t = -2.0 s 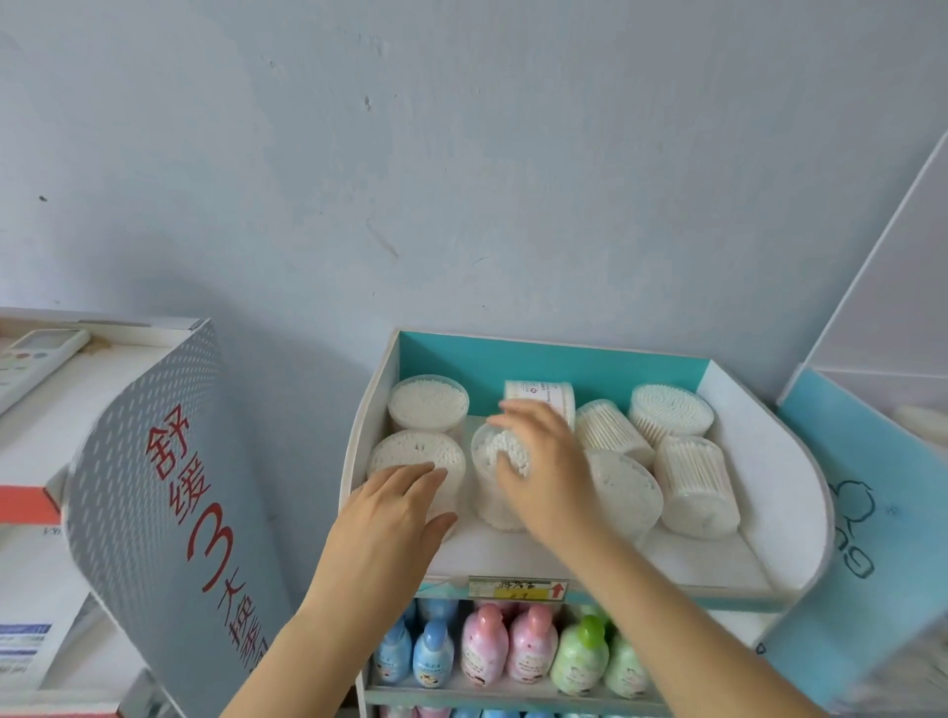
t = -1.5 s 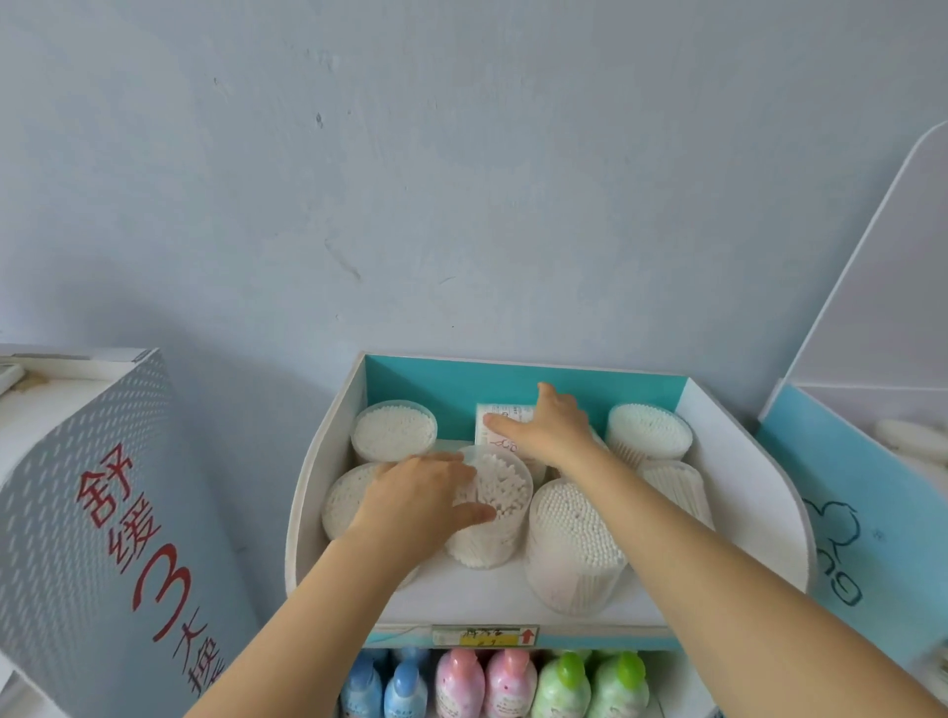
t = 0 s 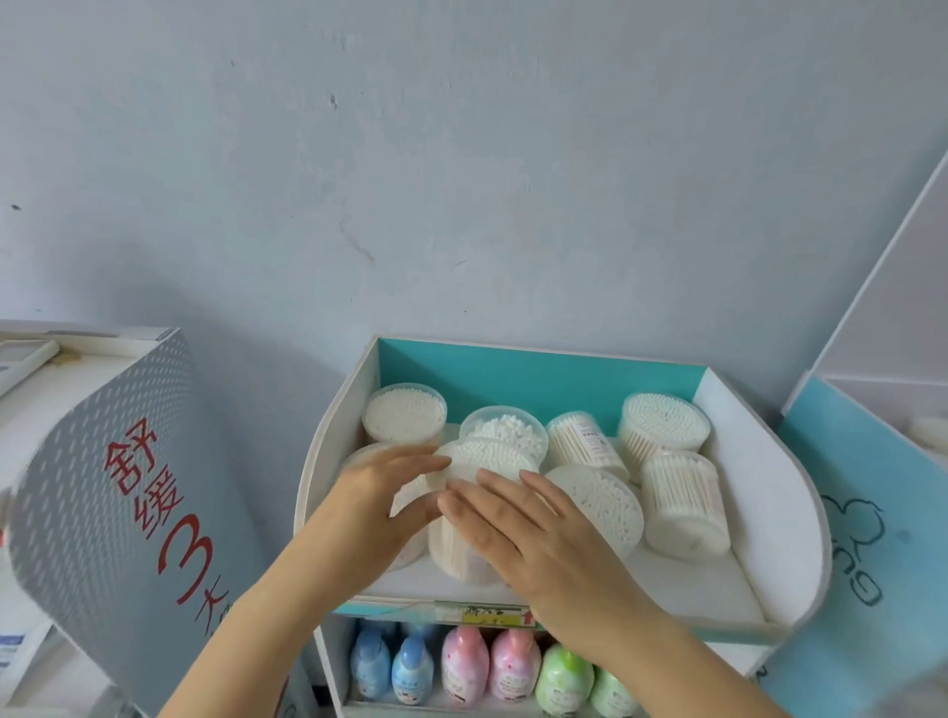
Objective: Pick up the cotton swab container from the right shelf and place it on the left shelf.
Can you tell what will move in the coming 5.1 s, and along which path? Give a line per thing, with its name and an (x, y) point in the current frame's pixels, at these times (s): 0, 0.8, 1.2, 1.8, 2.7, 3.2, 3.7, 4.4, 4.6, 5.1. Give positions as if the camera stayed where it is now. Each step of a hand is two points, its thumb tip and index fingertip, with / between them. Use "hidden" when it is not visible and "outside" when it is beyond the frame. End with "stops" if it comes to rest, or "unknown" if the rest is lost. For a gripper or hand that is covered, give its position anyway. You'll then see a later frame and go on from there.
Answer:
small cotton swab tub: (585, 446) (585, 446) (581, 435) (680, 407) outside outside outside outside outside outside
left hand: (467, 494)/(460, 460) (634, 573)/(611, 508) (624, 560)/(617, 506) (632, 479)/(592, 418) outside outside outside outside outside outside
right hand: (512, 547)/(453, 480) (659, 457)/(683, 407) (548, 459)/(589, 404) (630, 455)/(715, 337) outside outside outside outside outside outside

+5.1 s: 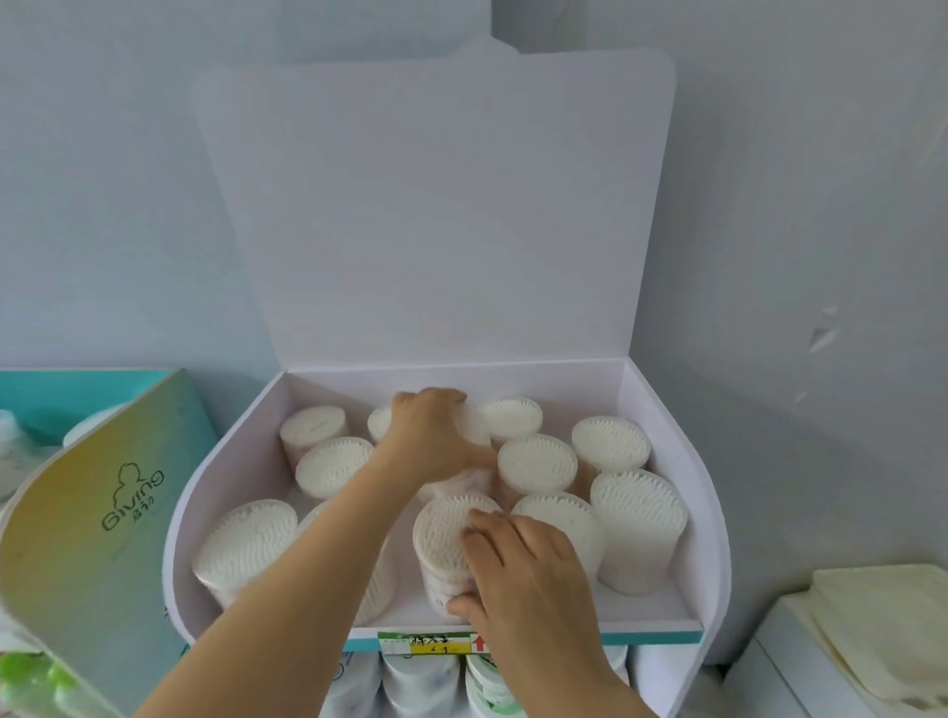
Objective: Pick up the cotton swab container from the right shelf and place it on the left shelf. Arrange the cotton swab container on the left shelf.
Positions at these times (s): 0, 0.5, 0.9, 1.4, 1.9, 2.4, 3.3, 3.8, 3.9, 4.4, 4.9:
small cotton swab tub: (453, 551) (460, 523) (471, 519) (483, 514) stops
small cotton swab tub: (54, 517) (54, 517) (54, 517) (54, 517) (54, 517) (54, 517) (87, 503) (125, 502) (122, 505) outside (70, 560)
large cotton swab tub: (456, 449) (367, 362) (366, 452) (22, 600) outside outside (37, 451) stops
left hand: (500, 451)/(465, 390) (380, 343)/(341, 263) (370, 448)/(357, 340) outside outside outside outside outside outside outside outside
right hand: (450, 635)/(465, 561) (428, 575)/(454, 507) (282, 571)/(383, 398) outside outside outside outside (14, 506)/(80, 458) outside/(83, 469) outside outside

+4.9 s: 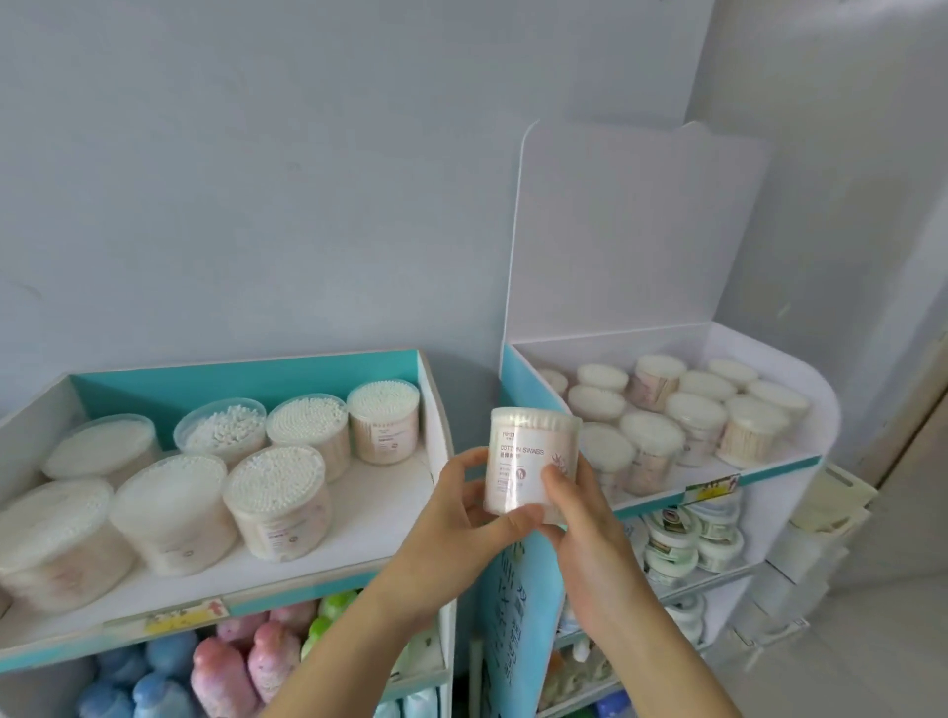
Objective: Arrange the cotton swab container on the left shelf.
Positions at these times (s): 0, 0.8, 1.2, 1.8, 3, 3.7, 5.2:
small cotton swab tub: (532, 465) (690, 519) (728, 506) (705, 451) (657, 432) (657, 432) (647, 454)
small cotton swab tub: (603, 459) (603, 459) (603, 459) (603, 459) (605, 460) (599, 465) (581, 459)
left hand: (537, 511)/(510, 454) (772, 593)/(710, 494) (802, 568)/(746, 475) (716, 464)/(692, 417) (649, 465)/(604, 393) (640, 450)/(595, 422) (693, 439)/(661, 418)
right hand: (539, 476)/(534, 430) (716, 542)/(709, 510) (751, 523)/(751, 487) (717, 452)/(741, 399) (707, 432)/(672, 378) (673, 458)/(618, 396) (717, 456)/(663, 397)

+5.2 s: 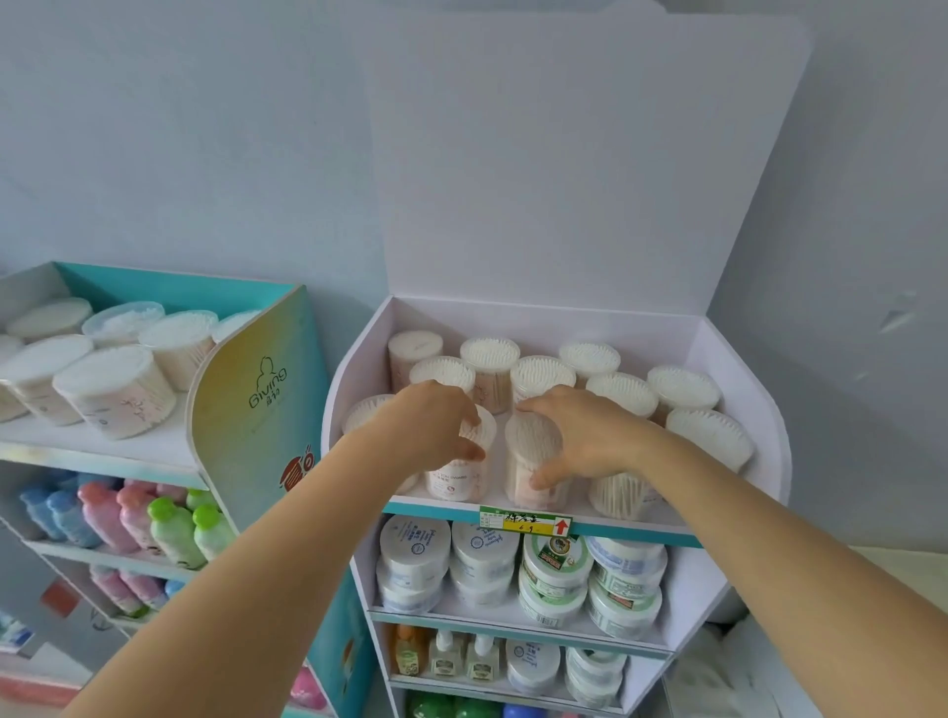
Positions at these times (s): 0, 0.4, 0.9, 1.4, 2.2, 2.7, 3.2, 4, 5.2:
small cotton swab tub: (621, 481) (621, 481) (621, 481) (621, 481) (621, 469) (607, 463) (611, 470) stops
small cotton swab tub: (708, 443) (708, 443) (708, 443) (708, 443) (708, 443) (708, 443) (705, 459) (702, 475) hidden
left hand: (487, 447)/(481, 413) (489, 445)/(483, 413) (487, 446)/(481, 413) (487, 447)/(481, 415) (580, 460)/(570, 423) (575, 456)/(567, 422) (577, 457)/(568, 420) (626, 453)/(616, 412) (410, 431)/(401, 404)
right hand: (526, 480)/(515, 390) (515, 459)/(496, 381) (512, 473)/(493, 393) (501, 439)/(526, 372) (637, 491)/(593, 402) (594, 488)/(583, 395) (677, 426)/(647, 353) (697, 497)/(647, 410) (406, 356)/(446, 340)

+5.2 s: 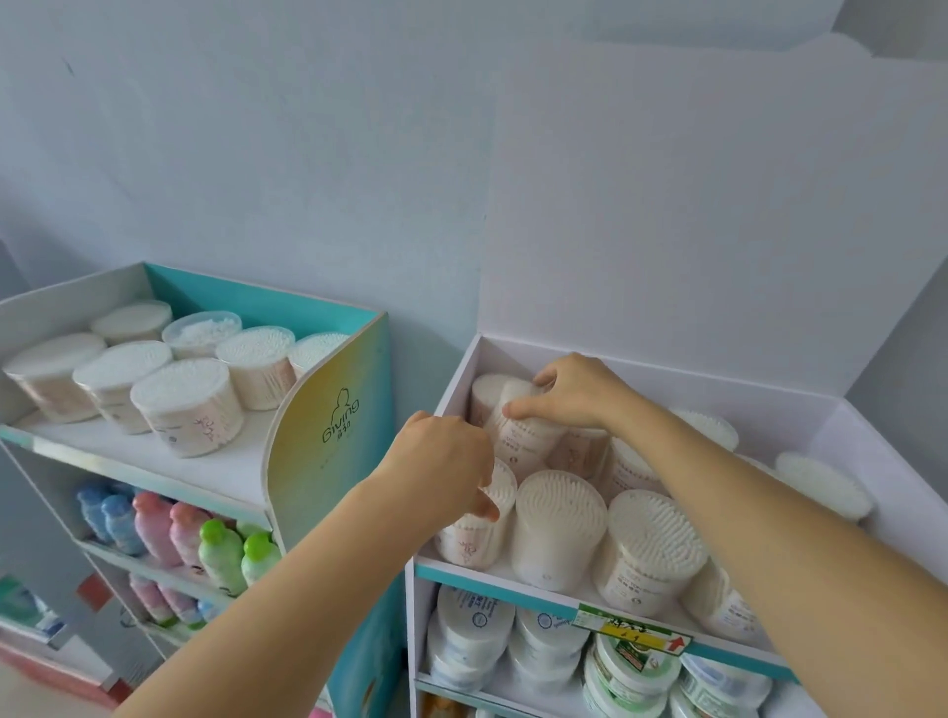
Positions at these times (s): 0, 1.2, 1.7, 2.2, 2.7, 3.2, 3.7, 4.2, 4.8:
small cotton swab tub: (634, 462) (634, 462) (634, 462) (646, 457) (608, 452) stops
small cotton swab tub: (477, 518) (578, 524) stops
small cotton swab tub: (582, 449) (581, 430) (591, 422) (602, 415) stops
small cotton swab tub: (759, 491) (759, 491) (759, 491) (759, 491) (759, 491) (759, 491) (756, 493) (727, 469) (711, 486)
small cotton swab tub: (705, 432) (705, 432) (705, 432) (705, 432) (705, 432) (697, 450) (713, 439) stops
left hand: (507, 504)/(493, 466) (576, 479)/(539, 444) (577, 481)/(536, 449) (577, 480)/(537, 444) (576, 481)/(532, 442) (598, 462)/(582, 428) (619, 457)/(615, 461) (612, 455)/(621, 448) (635, 464)/(612, 458)
right hand: (504, 412)/(540, 393) (555, 434)/(576, 383) (569, 434)/(581, 369) (618, 474)/(629, 409) (587, 477)/(593, 408) (693, 453)/(689, 405) (712, 483)/(731, 431) (723, 486)/(672, 395) (743, 447)/(720, 390)

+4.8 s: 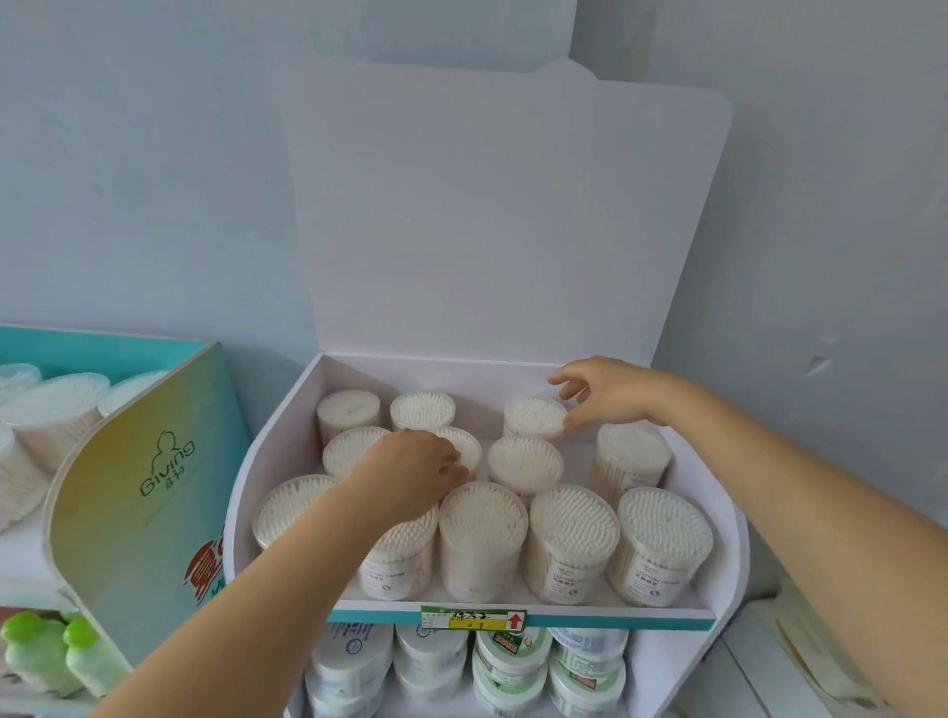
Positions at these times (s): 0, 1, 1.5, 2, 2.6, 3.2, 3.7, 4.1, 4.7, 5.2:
small cotton swab tub: (422, 413) (422, 413) (422, 413) (422, 413) (422, 413) (422, 413) (422, 413) (422, 413) (409, 400) (412, 384)
small cotton swab tub: (631, 457) (620, 417) (606, 473) (613, 475) (623, 479) (623, 479) (623, 479) hidden hidden hidden
small cotton swab tub: (535, 419) (535, 419) (535, 419) (528, 415) (562, 393) (572, 436) (573, 454) stops
left hand: (466, 458)/(453, 455) (488, 487)/(460, 442) (481, 476)/(460, 440) (477, 470)/(459, 441) (476, 468)/(458, 441) (473, 469)/(458, 441) (454, 463)/(452, 436) (345, 423)/(341, 408) (299, 410)/(285, 449) (332, 402)/(333, 372)
right hand: (562, 426)/(546, 376) (593, 370)/(626, 389) (562, 446)/(604, 466) (500, 425)/(544, 400) (560, 369)/(575, 323) (545, 445)/(547, 359) (524, 402)/(513, 328) (426, 396)/(442, 341) (385, 403)/(434, 386) (407, 364)/(454, 333)

